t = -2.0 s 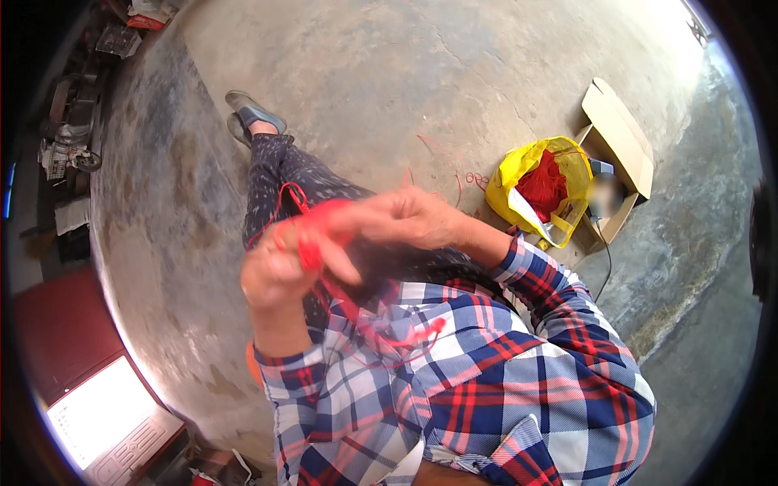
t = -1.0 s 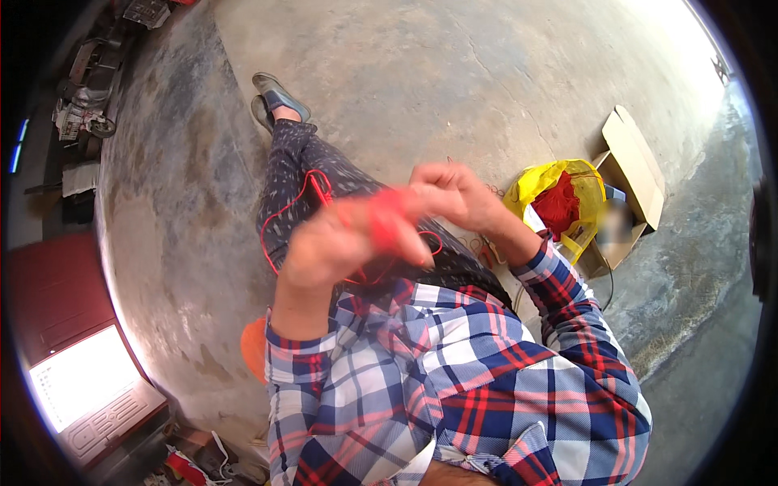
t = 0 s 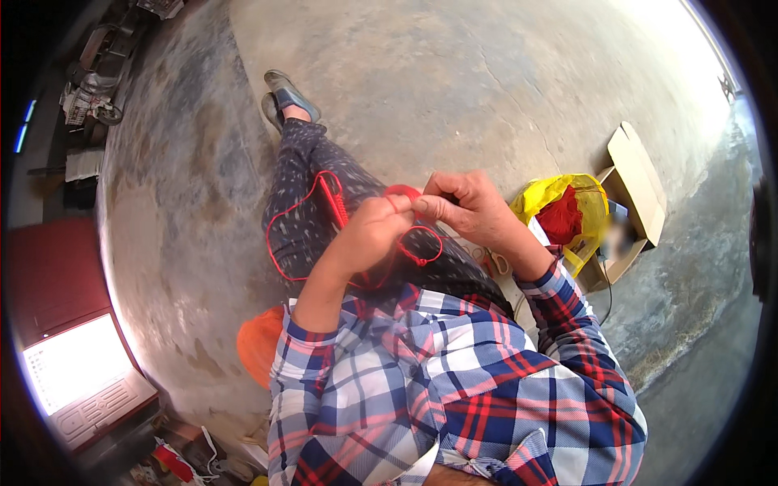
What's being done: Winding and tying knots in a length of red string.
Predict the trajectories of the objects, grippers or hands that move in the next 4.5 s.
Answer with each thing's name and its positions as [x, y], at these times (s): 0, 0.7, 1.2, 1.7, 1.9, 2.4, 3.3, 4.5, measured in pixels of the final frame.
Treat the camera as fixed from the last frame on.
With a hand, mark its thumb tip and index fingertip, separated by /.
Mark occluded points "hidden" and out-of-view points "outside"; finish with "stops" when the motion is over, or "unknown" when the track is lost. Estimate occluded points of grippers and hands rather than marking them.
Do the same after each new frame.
red string bundle: [402, 194] [404, 188] [404, 202] [400, 212] [402, 214] [401, 209] [421, 180] [368, 252]
left hand: [406, 220]/[422, 221] [410, 213]/[432, 178] [397, 208]/[402, 221] [394, 221]/[388, 228] [391, 223]/[390, 229] [394, 217]/[395, 225] [442, 192]/[436, 201] [397, 256]/[393, 274]
right hand: [416, 206]/[427, 205] [416, 202]/[414, 205] [441, 217]/[407, 166] [430, 203]/[413, 184] [416, 226]/[400, 195] [412, 220]/[417, 206] [439, 172]/[435, 167] [505, 214]/[514, 213]

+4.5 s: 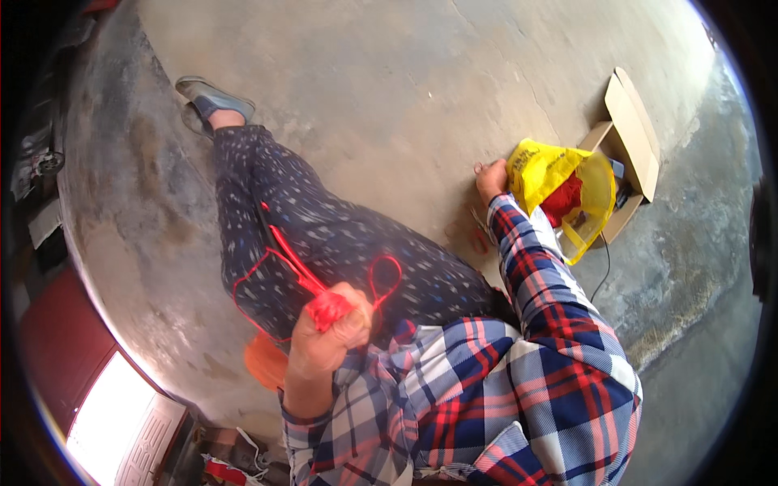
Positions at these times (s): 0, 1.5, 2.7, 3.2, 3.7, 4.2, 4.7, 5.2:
red string bundle: [327, 310] [314, 213] [371, 199] [384, 220] [342, 195] [360, 210] [389, 237] [393, 252]
thin rubber band: hidden [362, 225] hidden hidden [364, 224] [358, 225] [352, 226] [344, 236]
left hand: [358, 312]/[359, 323] [345, 215]/[341, 219] [360, 215]/[357, 202] [385, 248]/[381, 235] [344, 212]/[357, 205] [361, 228]/[358, 225] [374, 244]/[368, 244] [374, 259]/[368, 257]
right hand: [482, 166]/[492, 165] [385, 200]/[384, 202] [379, 207]/[384, 206] [365, 185]/[376, 190] [372, 222]/[380, 219] [362, 216]/[380, 213] [368, 214]/[380, 218] [372, 229]/[380, 233]

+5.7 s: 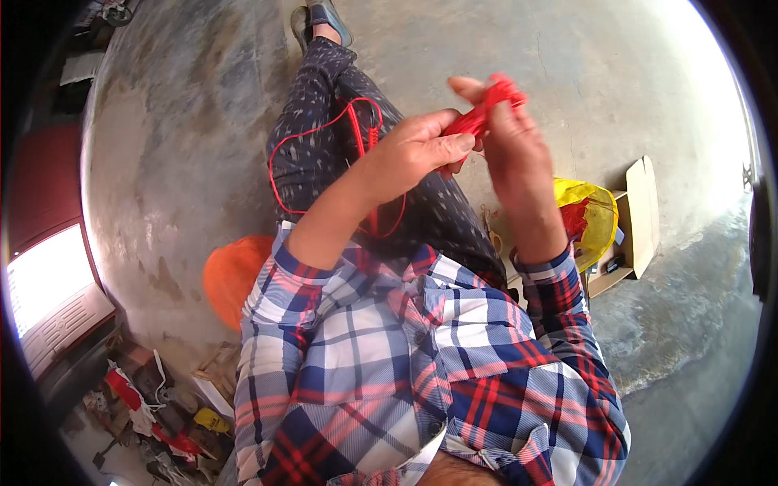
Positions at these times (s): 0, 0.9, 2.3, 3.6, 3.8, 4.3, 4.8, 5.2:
red string bundle: [486, 109] [564, 129] [476, 165] [465, 172] [439, 184] [441, 182] [451, 162] [463, 154]
thin rubber band: hidden hidden hidden [428, 156] [428, 161] [438, 158] [448, 155] [452, 155]
left hand: [468, 134]/[480, 147] [484, 165]/[487, 148] [444, 169]/[443, 167] [424, 158]/[424, 163] [428, 158]/[430, 163] [431, 160]/[430, 160] [444, 161]/[437, 165] [440, 161]/[433, 159]
right hand: [503, 97]/[469, 86] [579, 100]/[573, 110] [463, 163]/[453, 153] [478, 172]/[459, 143] [447, 191]/[432, 165] [445, 176]/[446, 177] [459, 150]/[446, 144] [479, 133]/[473, 127]

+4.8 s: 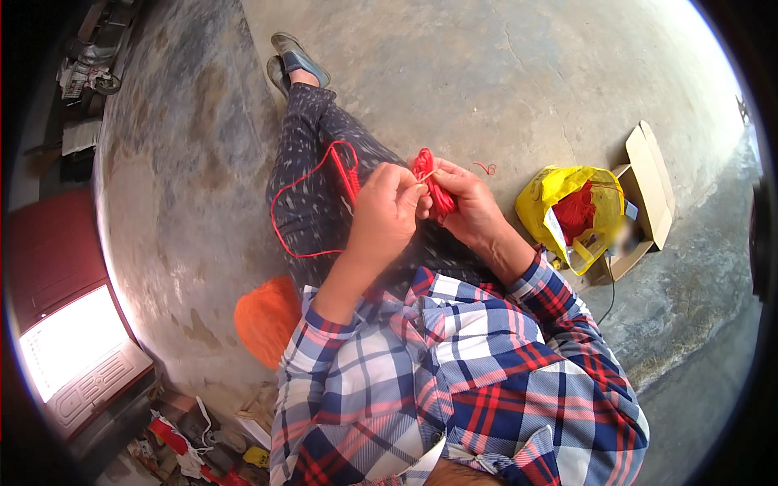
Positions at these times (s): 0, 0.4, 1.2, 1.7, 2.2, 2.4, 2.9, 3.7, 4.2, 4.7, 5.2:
red string bundle: [432, 182] [439, 173] [521, 139] [453, 192] [433, 193] [432, 176] [439, 196] [479, 133] [528, 156] [492, 170] [435, 191]
thin rubber band: [425, 177] [429, 177] [407, 177] [392, 178] [401, 186] [402, 185] [403, 180] hidden hidden hidden [398, 175]
left hand: [423, 184]/[416, 189] [418, 185]/[411, 185] [394, 153]/[391, 154] [405, 160]/[404, 163] [418, 168]/[416, 172] [427, 179]/[423, 180] [412, 169]/[410, 173] [413, 168]/[407, 173] [389, 148]/[392, 153] [372, 144]/[373, 147] [411, 155]/[408, 158]
right hand: [435, 169]/[423, 167] [450, 149]/[444, 144] [534, 114]/[515, 107] [463, 186]/[447, 156] [432, 193]/[428, 164] [419, 179]/[422, 156] [456, 165]/[434, 153] [502, 120]/[497, 122] [531, 123]/[515, 126] [505, 144]/[489, 143] [438, 193]/[427, 167]

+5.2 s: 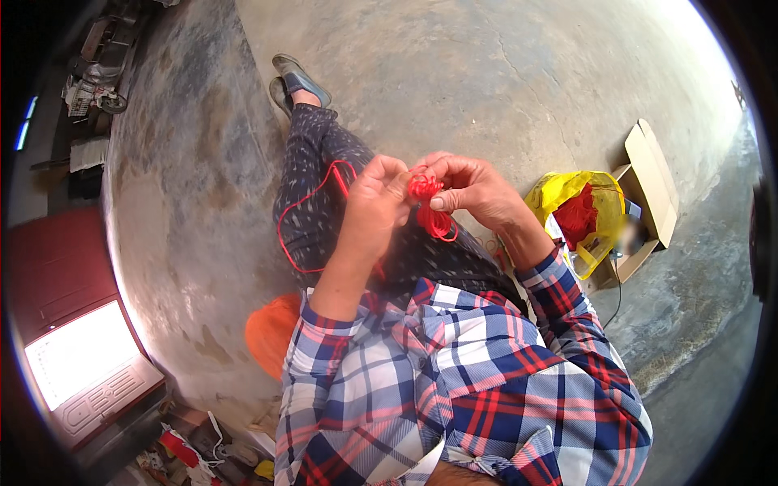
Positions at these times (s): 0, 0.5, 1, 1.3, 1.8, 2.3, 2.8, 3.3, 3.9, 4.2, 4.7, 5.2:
red string bundle: [430, 204] [428, 182] [430, 203] [427, 206] [486, 132] [482, 161] [433, 213] [430, 196] [446, 178] [485, 147] [506, 169] [529, 140]
left hand: [406, 171]/[403, 174] [427, 188]/[421, 192] [423, 189]/[418, 189] [409, 176]/[403, 180] [378, 164]/[379, 168] [384, 163]/[382, 168] [412, 176]/[406, 176] [403, 168]/[396, 169] [416, 181]/[409, 183] [395, 168]/[391, 169] [377, 157]/[373, 157] [412, 121]/[408, 115]
right hand: [434, 205]/[422, 182] [426, 174]/[416, 169] [425, 178]/[426, 178] [442, 182]/[439, 182] [511, 123]/[508, 132] [493, 157]/[485, 146] [439, 215]/[417, 191] [437, 179]/[432, 180] [457, 151]/[446, 147] [492, 129]/[497, 128] [515, 143]/[498, 138] [539, 113]/[514, 111]

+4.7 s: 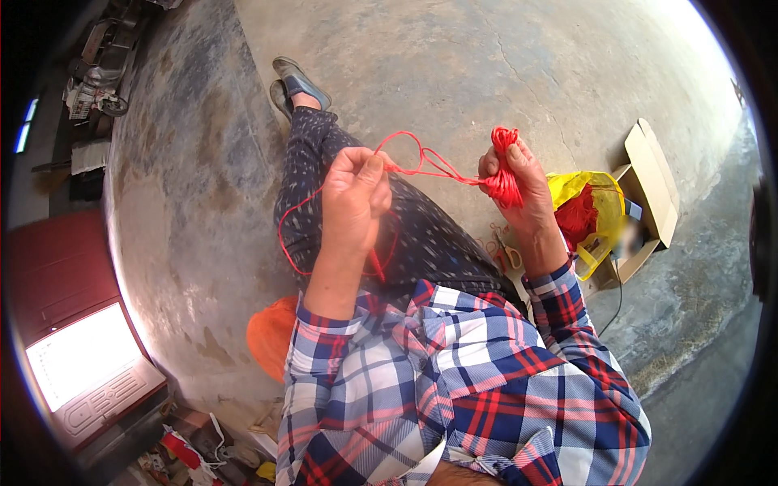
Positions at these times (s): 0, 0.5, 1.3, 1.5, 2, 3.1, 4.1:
red string bundle: [504, 170] [527, 141] [693, 96] [667, 97] [586, 126] [476, 141] [528, 102]
thin rubber band: hidden hidden hidden [466, 89] [415, 129] hidden hidden
left hand: [376, 159]/[372, 159] [410, 123]/[405, 117] outside outside [406, 22]/[410, 26] [463, 113]/[463, 113] [420, 103]/[435, 99]
right hand: [514, 144]/[497, 139] [537, 113]/[513, 111] [698, 78]/[685, 79] [674, 78]/[658, 86] [597, 105]/[571, 104] [473, 127]/[451, 110] [551, 102]/[538, 97]

